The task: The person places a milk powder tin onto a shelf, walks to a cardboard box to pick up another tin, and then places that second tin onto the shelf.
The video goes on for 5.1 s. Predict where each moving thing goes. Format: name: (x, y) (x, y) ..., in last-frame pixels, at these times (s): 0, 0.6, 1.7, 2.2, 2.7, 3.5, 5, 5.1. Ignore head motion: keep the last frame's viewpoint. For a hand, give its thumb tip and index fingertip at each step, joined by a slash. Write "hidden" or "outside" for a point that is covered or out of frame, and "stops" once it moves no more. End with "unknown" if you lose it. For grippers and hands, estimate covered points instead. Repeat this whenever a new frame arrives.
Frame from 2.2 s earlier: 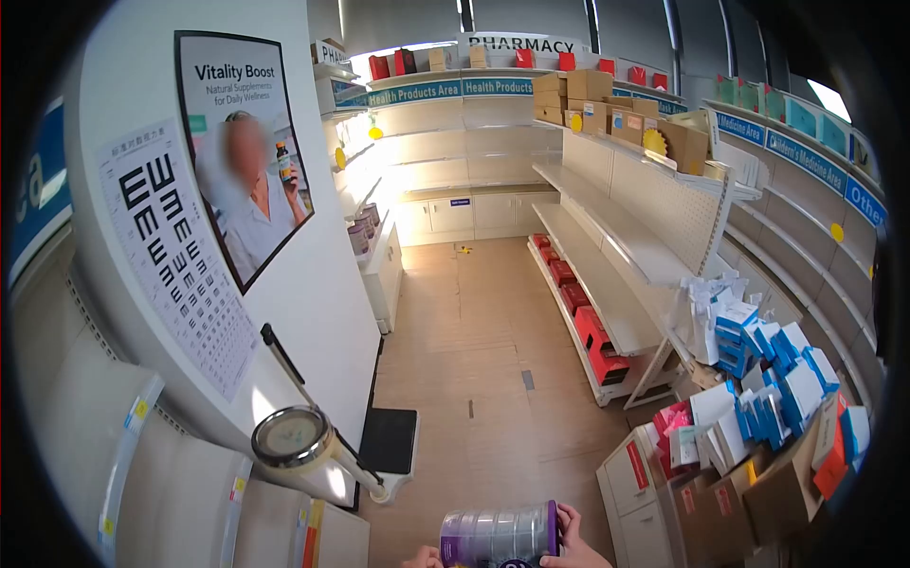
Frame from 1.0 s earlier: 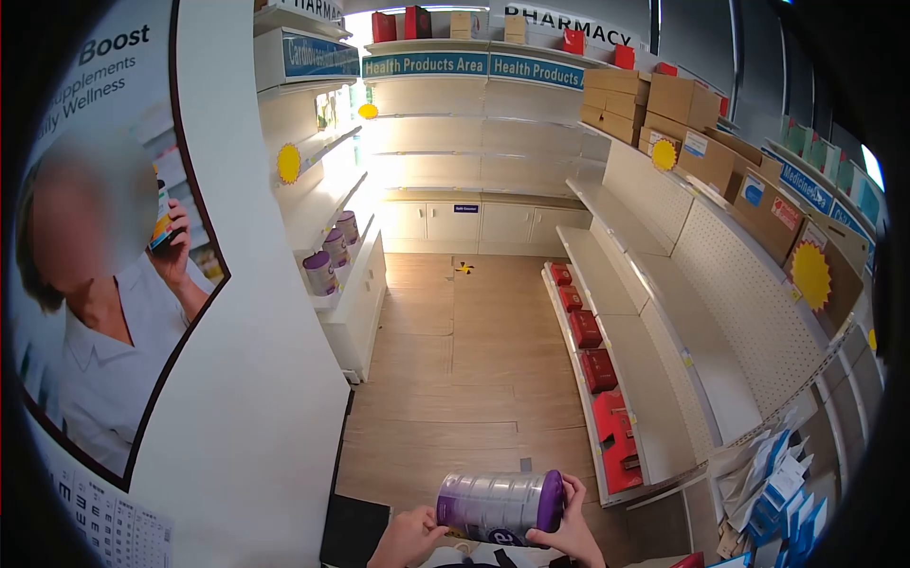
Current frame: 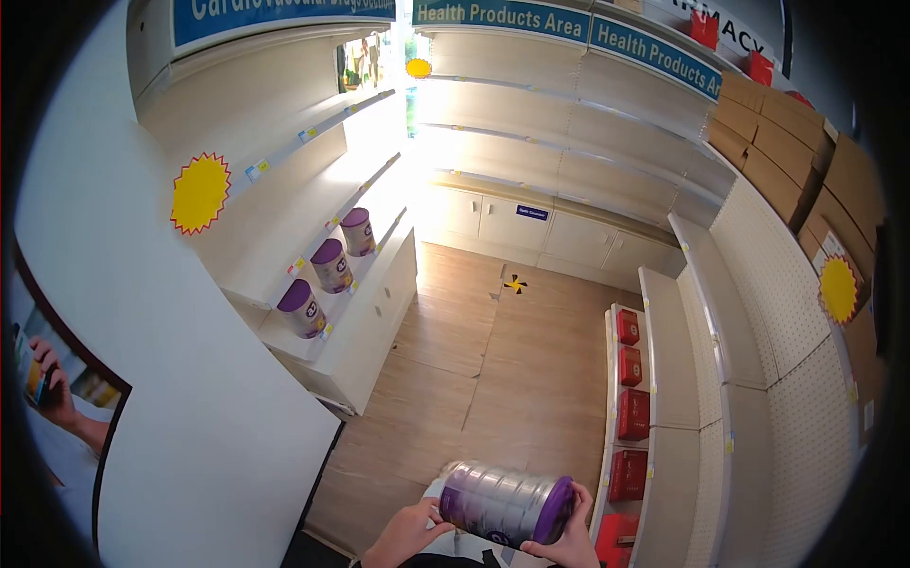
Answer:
silver milk powder tin with purple lid: (506, 507) (506, 314) (464, 165) (409, 176) hidden hidden (386, 198) (386, 198)
left hand: (453, 524)/(441, 503) (462, 330)/(456, 325) (436, 220)/(432, 223) (357, 221)/(349, 225) (358, 240)/(351, 243) (367, 230)/(362, 235) (441, 263)/(432, 266) (442, 263)/(434, 266)
right hand: (519, 546)/(571, 481) (519, 319)/(546, 284) (471, 166)/(475, 149) (411, 173)/(416, 165) (387, 188)/(381, 185) (385, 189)/(379, 187) (373, 210)/(362, 209) (374, 208)/(363, 208)

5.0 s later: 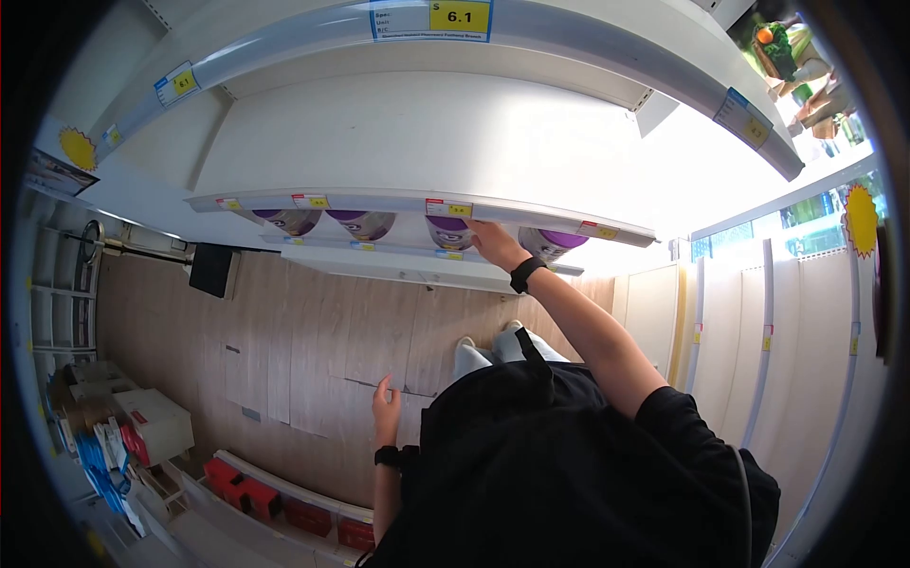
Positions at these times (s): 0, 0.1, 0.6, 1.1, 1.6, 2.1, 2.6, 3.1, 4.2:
left hand: (393, 389)/(388, 373) (394, 390)/(389, 375) (418, 375)/(422, 365) (452, 400)/(449, 389) (469, 485)/(463, 472) (477, 519)/(471, 504) (385, 563)/(378, 553) outside/(335, 566) (198, 477)/(204, 477)
right hand: (474, 236)/(464, 213) (476, 236)/(465, 213) (543, 353)/(536, 350) (573, 395)/(565, 391) (621, 470)/(612, 461) (607, 500)/(600, 493) (486, 520)/(477, 512) (357, 537)/(348, 531) (160, 424)/(165, 420)

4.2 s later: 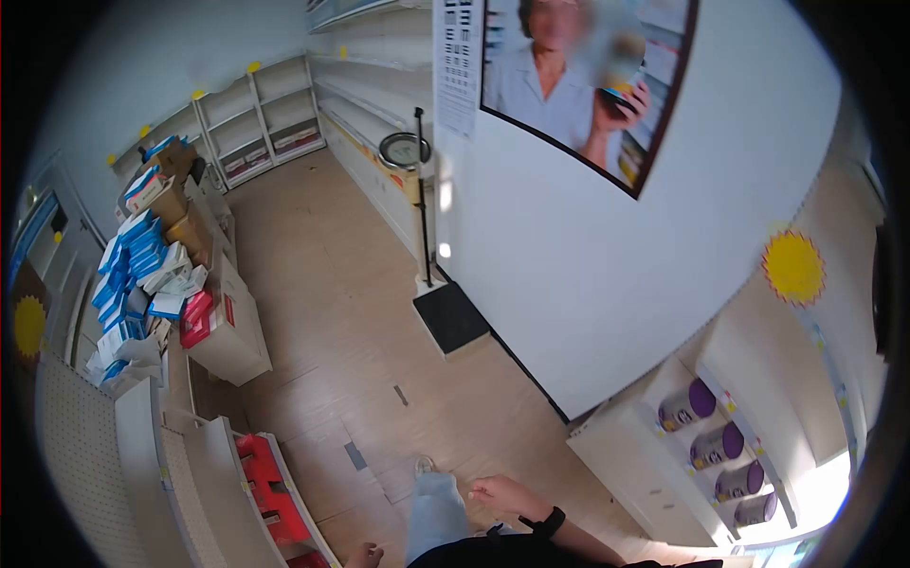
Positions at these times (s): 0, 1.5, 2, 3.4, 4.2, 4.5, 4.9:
left hand: (379, 545)/(375, 544) (270, 274)/(267, 284) (245, 222)/(242, 228) (243, 170)/(240, 177) (242, 153)/(239, 160) (240, 139)/(238, 144) (239, 142)/(238, 146)
right hand: (470, 495)/(479, 494) (335, 207)/(334, 207) (287, 171)/(288, 172) (271, 131)/(272, 131) (270, 129)/(270, 129) (266, 121)/(267, 121) (260, 124)/(260, 125)

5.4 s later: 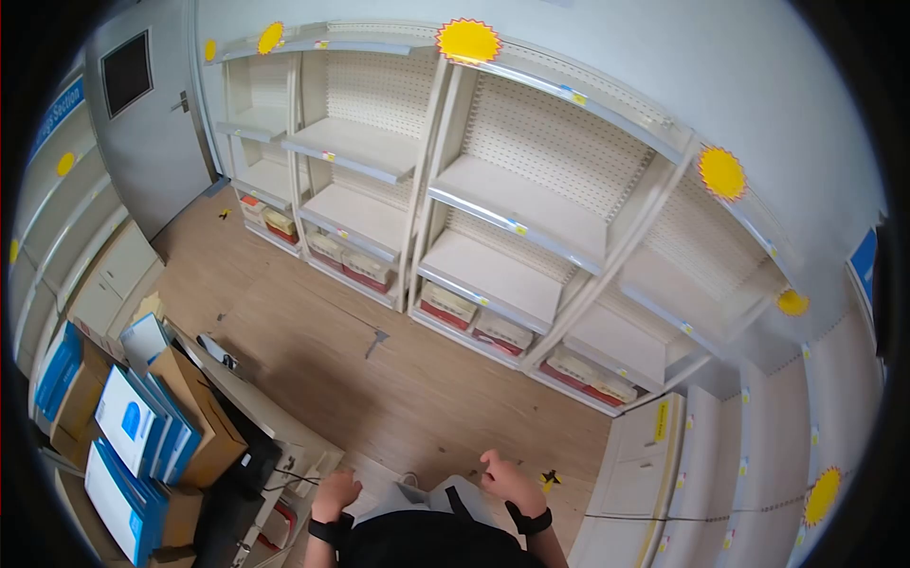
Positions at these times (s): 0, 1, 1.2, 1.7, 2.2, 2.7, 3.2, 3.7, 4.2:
left hand: (355, 484)/(352, 479) (337, 302)/(333, 307) (313, 295)/(308, 303) (242, 257)/(238, 265) (233, 217)/(232, 225) (203, 204)/(200, 212) (160, 222)/(159, 231) (132, 235)/(132, 243) (99, 244)/(100, 249)
right hand: (486, 473)/(485, 459) (433, 255)/(431, 246) (401, 244)/(397, 236) (306, 203)/(304, 199) (270, 189)/(269, 188) (249, 163)/(250, 162) (202, 181)/(204, 178) (149, 198)/(149, 198) (114, 226)/(112, 227)

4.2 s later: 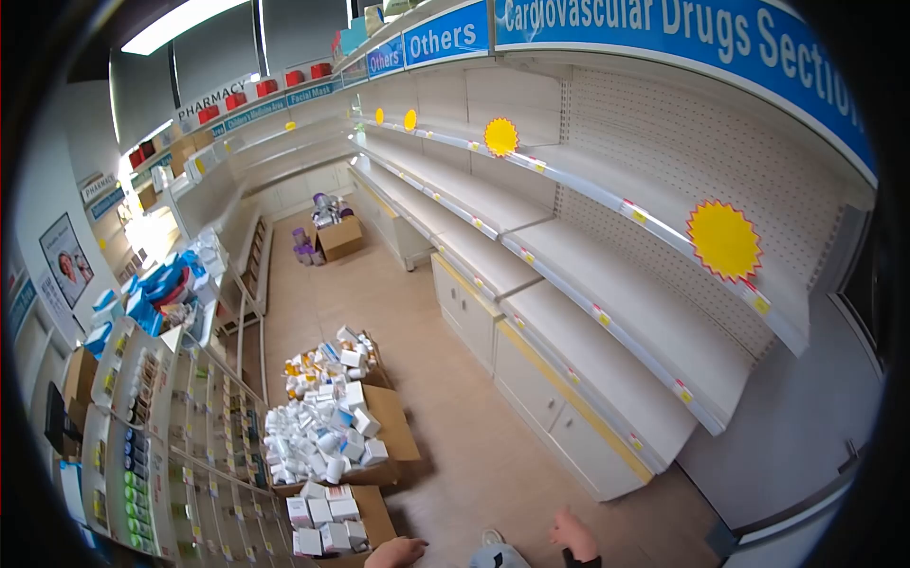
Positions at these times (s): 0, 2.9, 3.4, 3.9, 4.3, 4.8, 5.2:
left hand: (421, 552)/(424, 545) (338, 227)/(337, 230) unknown
right hand: (553, 530)/(562, 516) (376, 203)/(376, 202) unknown

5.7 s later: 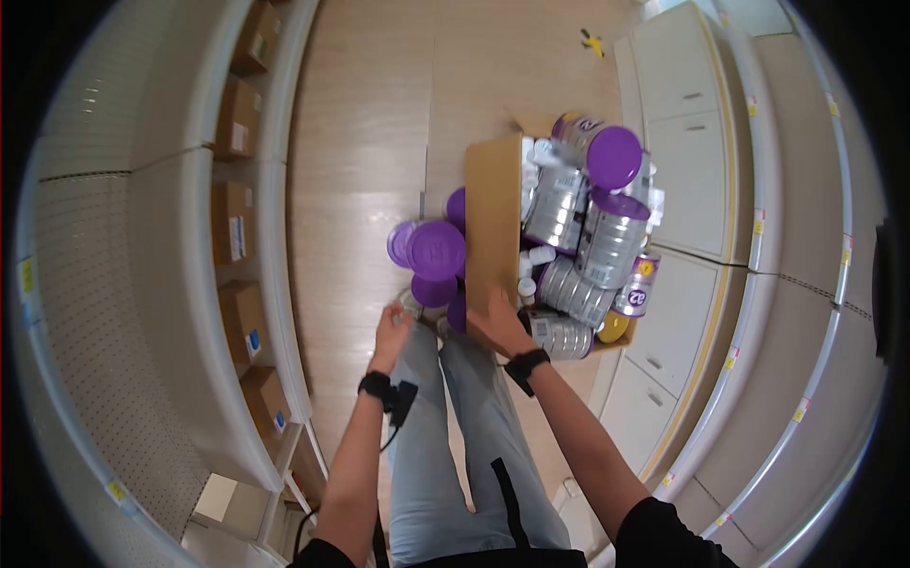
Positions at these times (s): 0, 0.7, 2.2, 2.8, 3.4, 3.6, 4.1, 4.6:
silver milk powder tin with purple lid: (435, 250) (439, 255) outside outside outside outside outside outside
left hand: (407, 312)/(399, 302) (420, 286)/(411, 257) outside outside outside outside outside outside
right hand: (471, 312)/(488, 282) (456, 265)/(468, 260) outside outside outside outside outside outside

